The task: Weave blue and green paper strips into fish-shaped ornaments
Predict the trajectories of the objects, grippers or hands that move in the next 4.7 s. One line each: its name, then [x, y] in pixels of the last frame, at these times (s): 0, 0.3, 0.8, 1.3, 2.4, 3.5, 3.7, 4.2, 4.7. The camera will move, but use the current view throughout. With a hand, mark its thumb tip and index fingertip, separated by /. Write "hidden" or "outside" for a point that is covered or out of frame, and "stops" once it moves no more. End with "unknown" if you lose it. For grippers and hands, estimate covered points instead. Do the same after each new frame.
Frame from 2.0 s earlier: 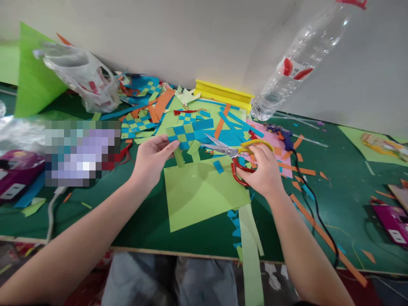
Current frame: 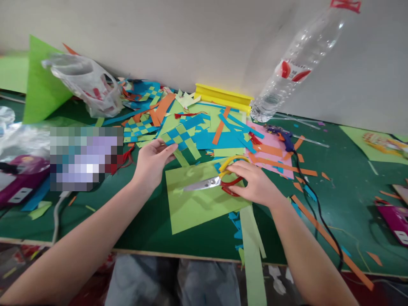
scissors with red and yellow handles: [218, 181] [253, 142] [254, 143] [225, 165] [229, 163] stops
blue and green woven paper piece: [179, 138] [179, 138] [185, 139] [195, 145] [198, 148] stops
left hand: [179, 145]/[174, 145] [178, 144]/[174, 144] [182, 146]/[179, 148] [188, 150]/[185, 150] [190, 153]/[186, 153] stops
right hand: [229, 183]/[224, 170] [252, 158]/[258, 149] [248, 158]/[263, 144] [232, 174]/[233, 158] [240, 168]/[240, 157] [242, 167]/[239, 158] [242, 168]/[240, 158] stops

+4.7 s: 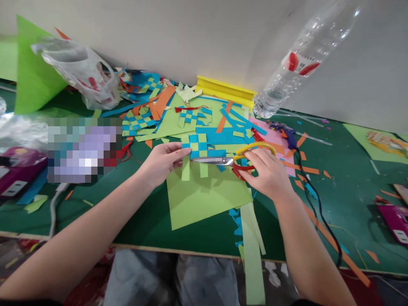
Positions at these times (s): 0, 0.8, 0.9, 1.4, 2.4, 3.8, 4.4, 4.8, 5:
scissors with red and yellow handles: [230, 161] [230, 161] [229, 162] [229, 162] [230, 161] [261, 145] [261, 149] stops
blue and green woven paper piece: [200, 145] [199, 146] [199, 146] [199, 147] [199, 148] [202, 156] [201, 165] [195, 165] [194, 165]
left hand: [192, 150]/[188, 149] [192, 150]/[187, 150] [192, 150]/[187, 151] [193, 151]/[185, 151] [193, 151]/[186, 152] [195, 153]/[192, 151] [199, 160]/[197, 150] [195, 154]/[196, 152] [195, 153]/[195, 153]
right hand: [241, 166]/[240, 156] [241, 167]/[239, 155] [240, 167]/[239, 156] [239, 168]/[239, 158] [242, 165]/[241, 157] [263, 149]/[275, 139] [207, 155]/[205, 151] [199, 157]/[197, 153] [201, 158]/[202, 156]

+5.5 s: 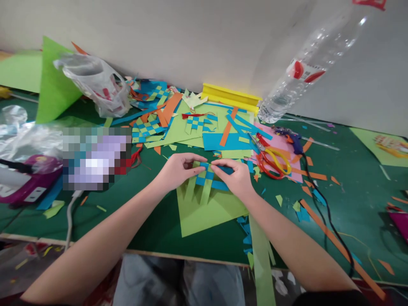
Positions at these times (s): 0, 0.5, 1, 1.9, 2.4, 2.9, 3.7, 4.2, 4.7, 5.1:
left hand: [207, 169]/[206, 162] [206, 168]/[205, 165] [208, 170]/[206, 164] [207, 171]/[203, 164] [209, 171]/[208, 170] [208, 170]/[207, 168] [207, 170]/[205, 167] [209, 171]/[204, 168] [209, 173]/[207, 168] [209, 174]/[206, 165]

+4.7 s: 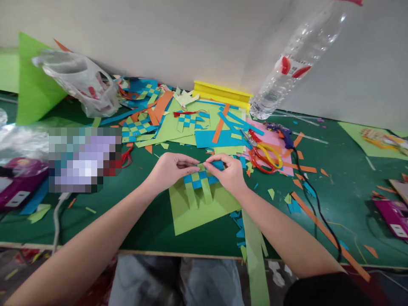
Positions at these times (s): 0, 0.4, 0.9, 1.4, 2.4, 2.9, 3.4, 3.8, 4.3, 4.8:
blue and green woven paper piece: [200, 175] [201, 172] [201, 172] [200, 171] [202, 172] [202, 171] [203, 172] [200, 167] [194, 157] [196, 159]
left hand: [201, 170]/[199, 165] [201, 171]/[199, 162] [200, 170]/[199, 162] [198, 163]/[198, 158] [200, 168]/[199, 162] [201, 172]/[199, 161] [201, 170]/[201, 161] [198, 166]/[196, 157] [191, 153]/[186, 146] [198, 159]/[193, 152]
right hand: [205, 164]/[207, 165] [207, 162]/[209, 162] [208, 161]/[210, 161] [208, 161]/[210, 159] [205, 163]/[207, 163] [206, 162]/[208, 162] [206, 162]/[208, 160] [214, 158]/[211, 148] [204, 170]/[196, 163] [199, 173]/[190, 169]

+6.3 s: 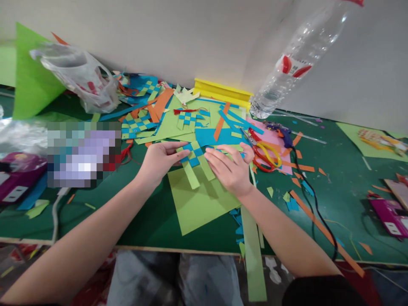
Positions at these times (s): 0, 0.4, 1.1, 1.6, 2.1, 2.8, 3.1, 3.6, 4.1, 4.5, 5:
blue and green woven paper piece: [195, 155] [200, 144] [200, 151] [202, 155] [199, 167] [198, 167] [199, 168] [199, 168] [204, 168] [199, 163] [199, 163]
light green paper sheet: [207, 192] [207, 192] [207, 192] [207, 192] [207, 192] [207, 192] [207, 192] [207, 192] [207, 192] [208, 186] [202, 175]
left hand: [193, 151]/[188, 145] [179, 134]/[186, 148] [199, 154]/[195, 152] [195, 154]/[195, 146] [192, 171]/[194, 156] [192, 172]/[195, 161] [195, 172]/[197, 162] [195, 166]/[197, 158] [200, 185]/[197, 175] [183, 195]/[188, 182] [180, 171]/[183, 163]
right hand: [211, 163]/[200, 157] [209, 157]/[209, 158] [216, 150]/[215, 150] [222, 149]/[226, 144] [207, 165]/[205, 159] [205, 166]/[204, 163] [207, 165]/[204, 164] [206, 166]/[202, 165] [212, 170]/[210, 159] [204, 194]/[202, 160] [204, 199]/[202, 169]

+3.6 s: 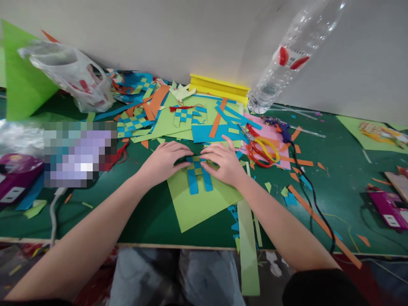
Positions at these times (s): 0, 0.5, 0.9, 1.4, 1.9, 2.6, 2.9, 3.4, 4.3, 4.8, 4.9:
blue and green woven paper piece: [196, 165] [200, 165] [195, 160] [195, 160] [200, 164] [196, 165] [196, 164] [194, 156] [185, 144] [182, 140] [180, 139]
light green paper sheet: [205, 190] [205, 190] [204, 183] [198, 172] [193, 174] stops
left hand: [191, 163]/[193, 155] [196, 181]/[193, 172] [180, 192]/[185, 180] [177, 169]/[179, 160] [201, 170]/[199, 154] [200, 170]/[193, 158] [197, 165]/[195, 154] [193, 149]/[190, 142] [185, 141]/[183, 140] [179, 139]/[175, 133] [177, 137]/[172, 132]
right hand: [202, 163]/[199, 162] [208, 166]/[206, 156] [201, 190]/[199, 157] [201, 196]/[198, 166] [219, 153]/[213, 150] [213, 169]/[214, 168] [221, 155]/[223, 162] [214, 159]/[215, 149] [252, 141]/[253, 139] unknown

